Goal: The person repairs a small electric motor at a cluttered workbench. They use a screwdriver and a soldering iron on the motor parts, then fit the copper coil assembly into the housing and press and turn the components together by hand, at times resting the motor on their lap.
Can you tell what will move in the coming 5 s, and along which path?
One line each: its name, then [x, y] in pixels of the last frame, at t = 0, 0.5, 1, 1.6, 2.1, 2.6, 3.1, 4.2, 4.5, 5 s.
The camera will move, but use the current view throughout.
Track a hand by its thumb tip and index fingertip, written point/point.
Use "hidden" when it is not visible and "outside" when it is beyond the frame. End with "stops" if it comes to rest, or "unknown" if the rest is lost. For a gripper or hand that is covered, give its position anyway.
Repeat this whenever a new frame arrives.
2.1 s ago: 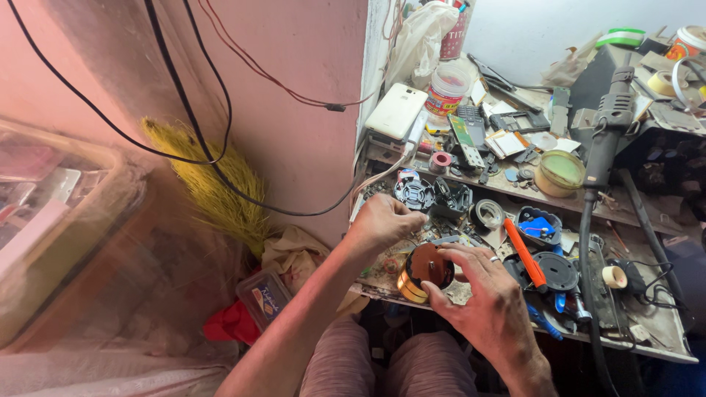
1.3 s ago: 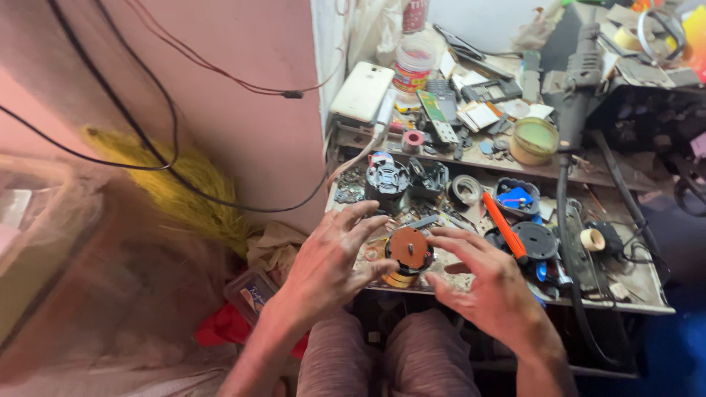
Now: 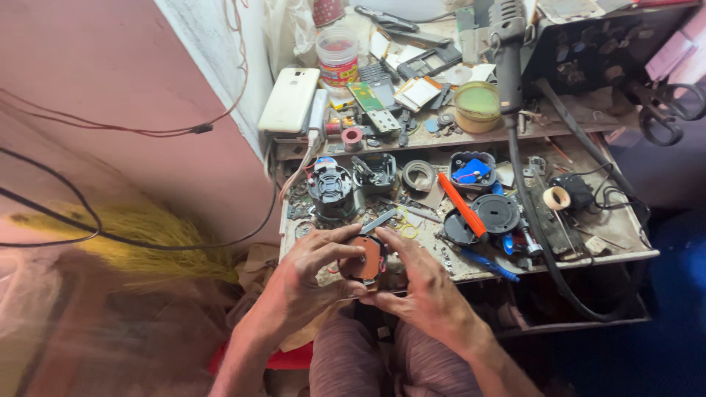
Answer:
gold and black cylindrical motor assembly with brown disc top: [362, 262] [357, 262] [348, 260] [349, 259] [356, 253] [351, 251] [374, 249] [383, 246] stops
left hand: [363, 294]/[363, 251] [345, 286]/[321, 259] [372, 288]/[325, 260] [376, 282]/[330, 254] [377, 278]/[338, 249] [362, 274]/[329, 244] [374, 273]/[338, 243] [378, 268]/[366, 243] [367, 268]/[361, 245] [358, 270]/[352, 251]
right hand: [367, 299]/[379, 229] [361, 277]/[354, 237] [374, 269]/[366, 237] [377, 265]/[370, 234] [380, 264]/[372, 232] [383, 263]/[371, 231] [387, 273]/[412, 204] [413, 261]/[388, 225] [410, 256]/[390, 226] [408, 254]/[388, 220]

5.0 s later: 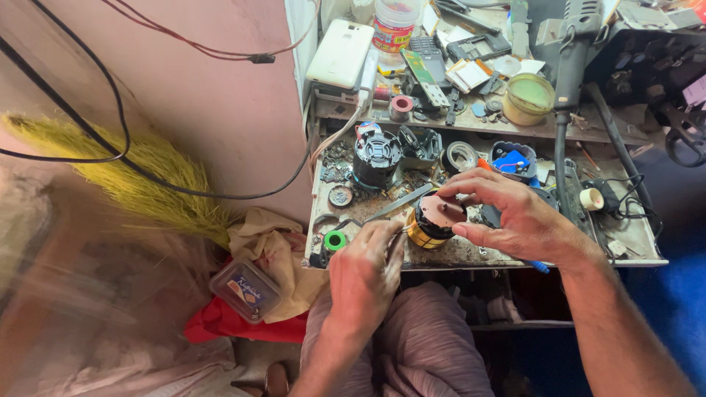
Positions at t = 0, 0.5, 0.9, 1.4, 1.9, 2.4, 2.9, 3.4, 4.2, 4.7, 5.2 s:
left hand: [401, 243]/[399, 222] [414, 259]/[406, 244] [423, 258]/[412, 241] [351, 247]/[370, 213] [382, 266]/[388, 250] [415, 267]/[419, 251] [435, 265]/[441, 253] [424, 257]/[434, 237] [431, 264]/[437, 225] stops
right hand: [457, 232]/[441, 195] [454, 231]/[442, 194] [453, 233]/[442, 195] [455, 233]/[442, 195] [455, 231]/[443, 196] [454, 228]/[442, 191] [458, 225]/[444, 191] [458, 227]/[444, 192] [458, 228]/[443, 193] [457, 232]/[450, 212] [463, 238]/[456, 225]

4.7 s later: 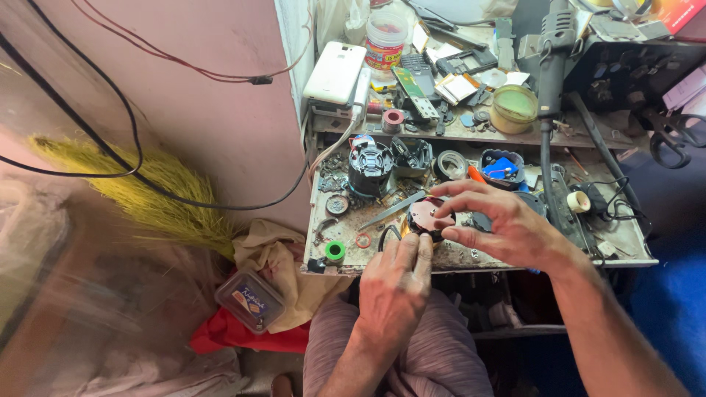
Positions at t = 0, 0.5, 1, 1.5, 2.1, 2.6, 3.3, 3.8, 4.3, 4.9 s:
left hand: [419, 268]/[423, 232] [420, 268]/[423, 233] [416, 265]/[422, 232] [421, 267]/[430, 233] [418, 268]/[427, 233] [416, 268]/[427, 230] [416, 268]/[432, 230] [415, 264]/[433, 224] [420, 264]/[439, 220] [424, 264]/[434, 228]
right hand: [446, 238]/[439, 219] [452, 244]/[444, 231] [453, 249]/[448, 234] [451, 245]/[451, 234] [452, 247]/[448, 233] [451, 241]/[453, 225] [448, 234]/[438, 213] [449, 222]/[437, 205] [451, 223]/[438, 205] [450, 231]/[436, 216]

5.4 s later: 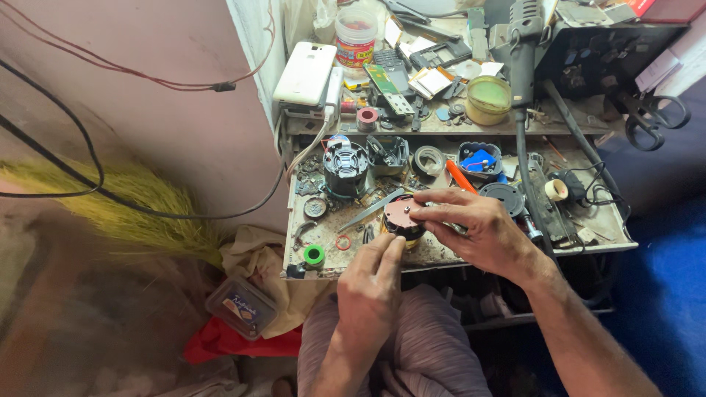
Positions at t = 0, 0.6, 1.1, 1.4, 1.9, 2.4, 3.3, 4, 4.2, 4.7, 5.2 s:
left hand: [392, 263]/[397, 238] [396, 253]/[397, 234] [398, 252]/[397, 228] [394, 258]/[399, 227] [392, 247]/[393, 233] [395, 239]/[392, 231] [391, 252]/[395, 233] [392, 236]/[385, 224] [393, 233]/[388, 225] [403, 247]/[394, 239] [405, 244]/[386, 237]

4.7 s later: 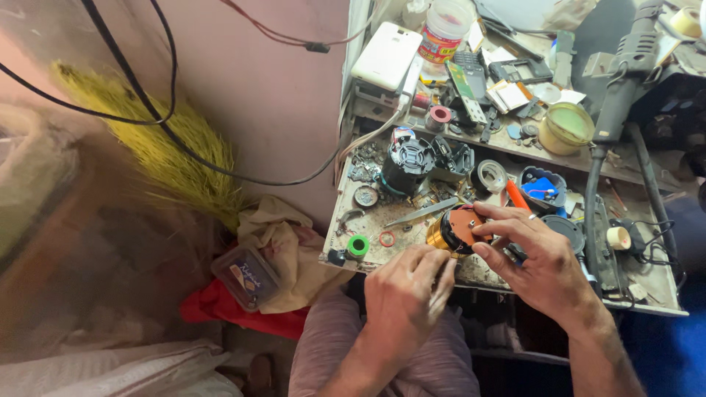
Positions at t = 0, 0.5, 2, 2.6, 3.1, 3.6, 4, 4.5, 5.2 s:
left hand: [453, 266]/[445, 256] [454, 264]/[439, 252] [457, 269]/[443, 254] [459, 270]/[443, 244] [464, 273]/[450, 251] [452, 268]/[448, 248] [449, 270]/[446, 251] [452, 269]/[450, 250] [460, 284]/[457, 263]
right hand: [477, 250]/[479, 229] [480, 251]/[482, 230] [478, 251]/[477, 226] [479, 251]/[477, 229] [478, 252]/[475, 230] [483, 246]/[476, 233] [480, 254]/[476, 234] [471, 257]/[456, 215] [476, 255]/[457, 219]

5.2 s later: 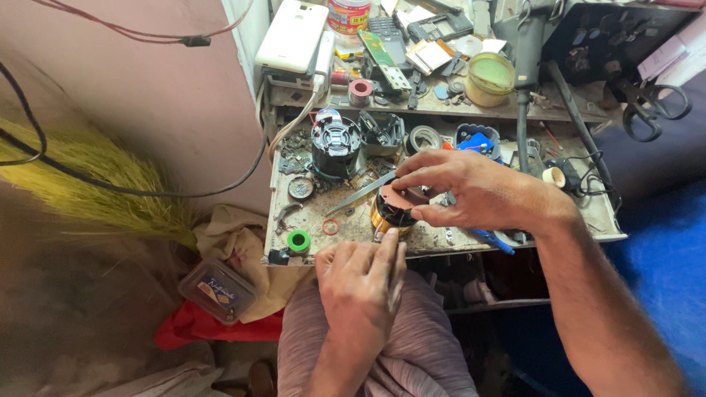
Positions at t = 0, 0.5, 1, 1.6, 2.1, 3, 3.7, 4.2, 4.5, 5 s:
left hand: [403, 250]/[395, 231] [405, 246]/[398, 226] [401, 236]/[392, 226] [399, 232]/[392, 222] [398, 239]/[393, 216] [394, 251]/[395, 216] [391, 253]/[394, 217] [392, 253]/[395, 215] [390, 248]/[394, 215] [398, 241]/[397, 218]
right hand: [416, 218]/[392, 187] [416, 219]/[393, 188] [414, 220]/[392, 187] [412, 220]/[389, 188] [415, 220]/[392, 187] [420, 213]/[395, 189] [433, 208]/[399, 182] [425, 218]/[400, 193] [419, 203]/[401, 185] [422, 200]/[404, 186]

